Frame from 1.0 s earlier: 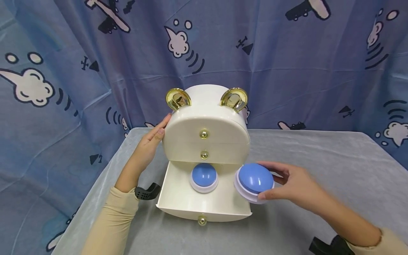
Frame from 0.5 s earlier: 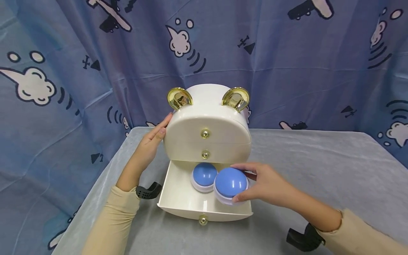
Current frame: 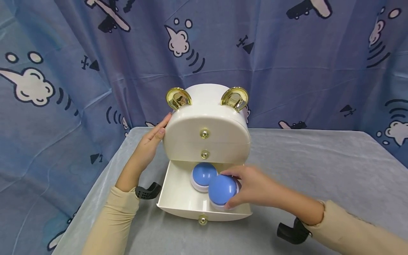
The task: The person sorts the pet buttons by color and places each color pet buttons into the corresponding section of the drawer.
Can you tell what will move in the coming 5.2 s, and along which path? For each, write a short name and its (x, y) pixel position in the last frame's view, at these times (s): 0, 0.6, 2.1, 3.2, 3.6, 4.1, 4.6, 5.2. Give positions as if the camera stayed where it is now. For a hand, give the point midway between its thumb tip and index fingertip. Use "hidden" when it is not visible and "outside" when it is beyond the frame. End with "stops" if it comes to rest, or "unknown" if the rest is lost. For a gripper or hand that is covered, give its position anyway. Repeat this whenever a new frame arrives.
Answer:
white drawer with gold knob: (205, 193) (205, 193) (205, 193) (205, 193) (205, 193) (205, 191) (205, 187) (205, 184)
right hand: (228, 191) (225, 197) (215, 218) (207, 229) (208, 220) (208, 214) (207, 205) (209, 199)

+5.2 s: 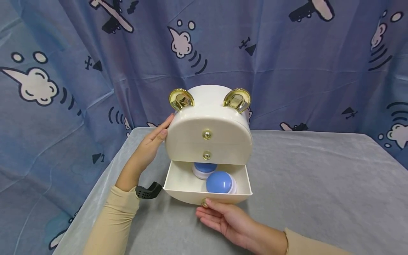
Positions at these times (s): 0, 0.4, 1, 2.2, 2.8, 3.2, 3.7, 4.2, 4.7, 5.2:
white drawer with gold knob: (207, 185) (207, 184) (207, 180) (207, 176) (207, 175) (208, 174) (208, 171) (208, 170) (208, 169) hidden
right hand: (210, 200) (209, 199) (211, 192) (211, 183) (211, 183) (211, 182) (212, 176) (212, 174) (212, 171) unknown

